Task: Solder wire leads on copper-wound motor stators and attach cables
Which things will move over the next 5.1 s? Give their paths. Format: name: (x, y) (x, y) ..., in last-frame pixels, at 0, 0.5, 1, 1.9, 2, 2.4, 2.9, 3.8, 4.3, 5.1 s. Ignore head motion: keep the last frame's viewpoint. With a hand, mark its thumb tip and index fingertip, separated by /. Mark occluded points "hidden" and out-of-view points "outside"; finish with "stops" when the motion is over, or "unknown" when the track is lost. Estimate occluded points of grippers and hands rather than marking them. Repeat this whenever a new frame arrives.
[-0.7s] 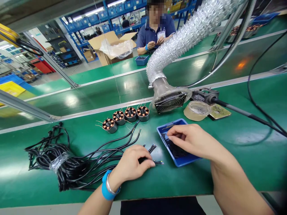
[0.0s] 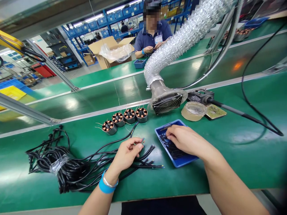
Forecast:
left hand: (142, 146)/(142, 144) (146, 150)/(144, 149) (145, 150)/(144, 148) (146, 150)/(145, 149) (146, 149)/(145, 149) (146, 150)/(144, 149) (146, 151)/(145, 148) (145, 151)/(142, 149) (148, 153)/(142, 150) (146, 150)/(143, 150)
right hand: (172, 135)/(170, 138) (148, 143)/(147, 142) (149, 142)/(148, 141) (152, 145)/(147, 139) (152, 145)/(147, 139) (150, 145)/(147, 138) (151, 143)/(148, 135) (151, 148)/(143, 136) (166, 142)/(163, 142) (149, 142)/(146, 141)

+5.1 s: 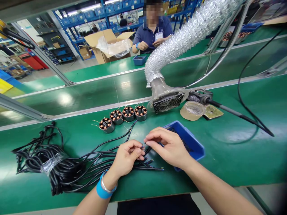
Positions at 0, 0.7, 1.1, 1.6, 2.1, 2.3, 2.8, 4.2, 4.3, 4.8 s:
small blue bin of black sleeves: (182, 143) (182, 143) (182, 143) (182, 143) (182, 143) (184, 142) (171, 134) stops
left hand: (146, 149)/(142, 150) (145, 150)/(144, 151) (146, 149)/(140, 148) (150, 157)/(144, 154) (130, 141)/(129, 134) (130, 143)/(132, 137) (142, 147)/(143, 146) (144, 150)/(143, 149) (144, 150)/(142, 148) (145, 151)/(139, 147)
right hand: (149, 141)/(147, 141) (151, 143)/(146, 143) (152, 146)/(146, 138) (153, 152)/(143, 143) (171, 135)/(170, 136) (173, 136)/(167, 133) (162, 133)/(158, 134) (148, 143)/(147, 140) (147, 143)/(147, 140) (144, 148)/(145, 141)

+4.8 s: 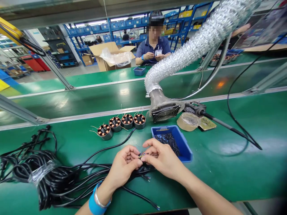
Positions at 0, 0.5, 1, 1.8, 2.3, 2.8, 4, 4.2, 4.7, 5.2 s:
bundle of black power cables: (53, 177) (54, 176) (55, 176) (55, 176) (56, 176) (54, 178) (52, 178) (50, 179) (50, 179) (46, 182)
left hand: (144, 160)/(138, 156) (142, 157)/(141, 157) (142, 159)/(143, 160) (142, 160)/(140, 157) (141, 156)/(139, 156) (141, 156)/(139, 157) (141, 157)/(140, 158) (141, 157)/(139, 157) (141, 157)/(139, 157) (143, 160)/(139, 160)
right hand: (143, 157)/(144, 150) (150, 151)/(145, 151) (151, 155)/(143, 149) (164, 146)/(161, 146) (158, 142)/(155, 142) (147, 153)/(143, 154) (146, 156)/(145, 159) (146, 154)/(145, 158) (148, 153)/(146, 154) (148, 160)/(142, 155)

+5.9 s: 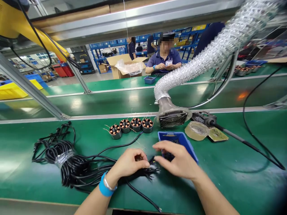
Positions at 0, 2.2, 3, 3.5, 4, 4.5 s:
left hand: (149, 164)/(146, 163) (148, 156)/(146, 155) (149, 154)/(146, 154) (151, 159)/(143, 154) (150, 160)/(146, 160) (151, 162)/(149, 159)

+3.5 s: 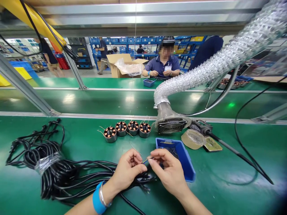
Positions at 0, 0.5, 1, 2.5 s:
left hand: (148, 168)/(139, 162) (147, 169)/(143, 169) (148, 172)/(146, 169) (146, 165)/(147, 167)
right hand: (151, 160)/(151, 157) (152, 164)/(155, 167) (148, 168)/(151, 163) (158, 163)/(152, 156)

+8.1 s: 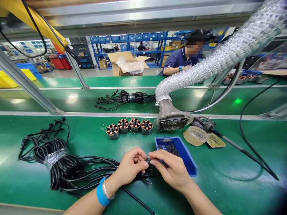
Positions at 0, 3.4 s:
left hand: (151, 164)/(145, 160) (114, 181)/(118, 177)
right hand: (154, 160)/(149, 157) (184, 39)/(177, 47)

